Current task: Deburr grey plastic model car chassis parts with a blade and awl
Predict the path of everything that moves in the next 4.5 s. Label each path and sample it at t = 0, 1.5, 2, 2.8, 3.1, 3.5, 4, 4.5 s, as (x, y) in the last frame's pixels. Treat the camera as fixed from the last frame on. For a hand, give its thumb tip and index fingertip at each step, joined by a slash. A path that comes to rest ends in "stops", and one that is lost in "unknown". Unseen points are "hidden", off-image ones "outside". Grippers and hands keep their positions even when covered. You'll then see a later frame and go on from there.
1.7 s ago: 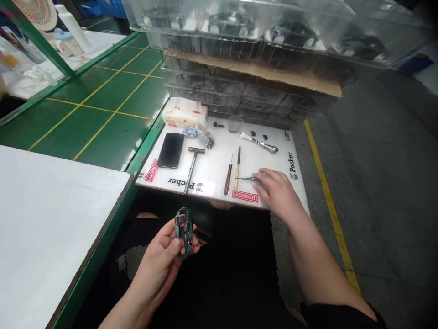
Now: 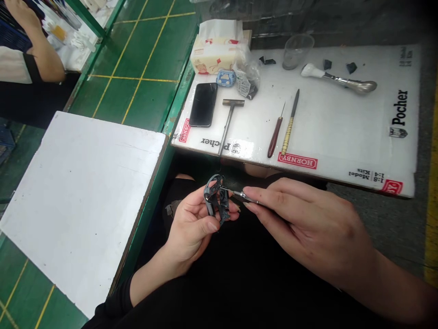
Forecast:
grey plastic model car chassis: (216, 198) (221, 195) (222, 196) (223, 199) (224, 200) (219, 198) (224, 194) (235, 179)
metal-handled awl: (252, 200) (248, 190) (245, 192) (251, 194) (246, 195) (261, 188) (310, 139) (318, 139)
left hand: (222, 221)/(223, 189) (232, 212)/(225, 186) (232, 214)/(225, 191) (236, 219)/(229, 191) (236, 222)/(228, 192) (230, 217)/(224, 191) (228, 198)/(234, 189) (231, 178)/(238, 172)
right hand: (254, 203)/(239, 196) (257, 195)/(246, 184) (257, 197)/(242, 187) (258, 197)/(248, 190) (264, 197)/(248, 195) (274, 192)/(258, 188) (306, 139)/(300, 137) (262, 174)/(257, 163)

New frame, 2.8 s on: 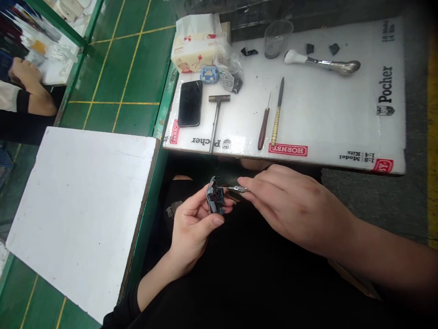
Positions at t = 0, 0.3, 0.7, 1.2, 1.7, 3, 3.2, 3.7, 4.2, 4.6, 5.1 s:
grey plastic model car chassis: (216, 196) (216, 198) (211, 196) (217, 192) (224, 176) (232, 117) (227, 118) (224, 122) stops
metal-handled awl: (241, 189) (236, 191) (249, 182) (299, 128) (306, 127) stops
small dark plastic car part: hidden hidden hidden hidden (245, 168) (274, 143) (274, 150) (238, 191) (218, 206) (207, 201) (175, 214)
left hand: (228, 215)/(221, 189) (228, 219)/(220, 189) (222, 214)/(217, 189) (220, 195)/(226, 185) (220, 175)/(227, 168) (228, 122)/(223, 100) (224, 129)/(219, 112) (242, 193)/(239, 183) (223, 209)/(219, 204) (213, 211)/(207, 199) (172, 213)/(178, 208)
right hand: (248, 192)/(239, 186) (254, 191)/(239, 190) (263, 184)/(246, 183) (295, 128)/(289, 126) (251, 167)/(246, 157) (271, 144)/(267, 147) (271, 156)/(268, 151) (244, 191)/(232, 190) (227, 208)/(210, 210) (214, 201)/(205, 202) (206, 151)/(210, 146)

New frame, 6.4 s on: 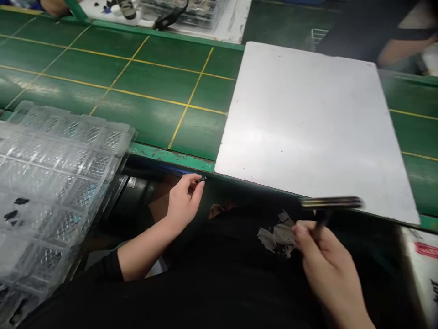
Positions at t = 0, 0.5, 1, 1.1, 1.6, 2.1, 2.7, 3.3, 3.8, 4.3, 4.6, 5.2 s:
small metal hammer: (320, 226) (252, 178) (231, 179) (228, 178) (226, 178) (223, 179) (225, 179) (223, 178) (223, 178) (225, 179) (223, 180) (381, 257)
small dark plastic car part: (202, 179) (199, 175) (200, 175) (199, 175) (201, 175) (201, 175) (200, 175) (201, 175) (200, 174) (200, 174) (200, 175) (271, 206)
right hand: (300, 224)/(298, 233) (244, 187)/(248, 183) (228, 181)/(230, 185) (227, 180)/(228, 183) (226, 183)/(223, 179) (225, 183)/(222, 178) (226, 183)/(225, 180) (226, 183)/(226, 180) (224, 182)/(225, 179) (225, 182)/(227, 180) (223, 182)/(225, 181) (373, 263)/(359, 250)

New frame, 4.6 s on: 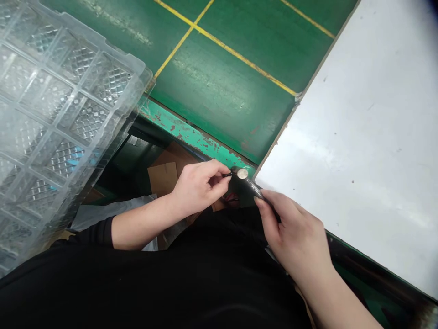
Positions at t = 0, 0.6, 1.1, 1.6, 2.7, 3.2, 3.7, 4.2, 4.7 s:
small metal hammer: (259, 194) outside outside outside stops
small dark plastic car part: (228, 175) (318, 255) outside outside outside outside outside outside outside
right hand: (261, 199)/(260, 194) outside/(379, 316) outside outside outside outside outside outside outside

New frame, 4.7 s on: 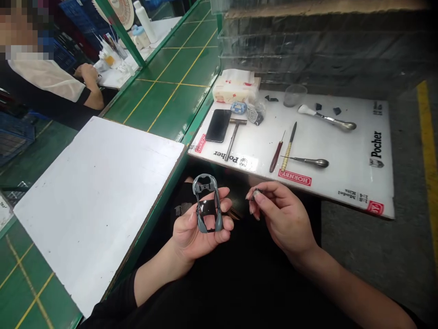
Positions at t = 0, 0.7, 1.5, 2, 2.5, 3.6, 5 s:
grey plastic model car chassis: (207, 203) (213, 204) (222, 202) (229, 212) (228, 212) (234, 203) (232, 206)
small dark plastic car part: (254, 193) (251, 194) (239, 204) (240, 205) (237, 206) hidden hidden
left hand: (199, 213)/(225, 192) (204, 213)/(224, 191) (224, 208)/(222, 195) (226, 223)/(227, 204) (233, 229)/(233, 205) (241, 222)/(229, 193) (235, 219)/(230, 195)
right hand: (254, 193)/(254, 191) (251, 194)/(251, 193) (238, 208)/(239, 205) (240, 209)/(236, 205) (244, 214)/(229, 210) (238, 210)/(237, 213) (234, 212)/(241, 218)

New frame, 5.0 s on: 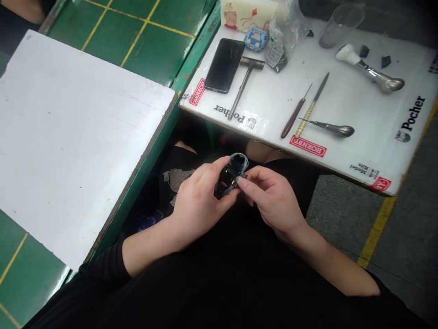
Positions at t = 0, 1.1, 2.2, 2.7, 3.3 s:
grey plastic model car chassis: (232, 174) (234, 175) (223, 185) (232, 194) (233, 183)
left hand: (233, 187)/(232, 160) (238, 191)/(232, 161) (216, 203)/(235, 171) (234, 215)/(243, 181) (233, 193)/(240, 176)
right hand: (234, 180)/(241, 187) (233, 180)/(239, 174) (252, 180)/(250, 177) (248, 183)/(242, 191) (276, 155)/(269, 160)

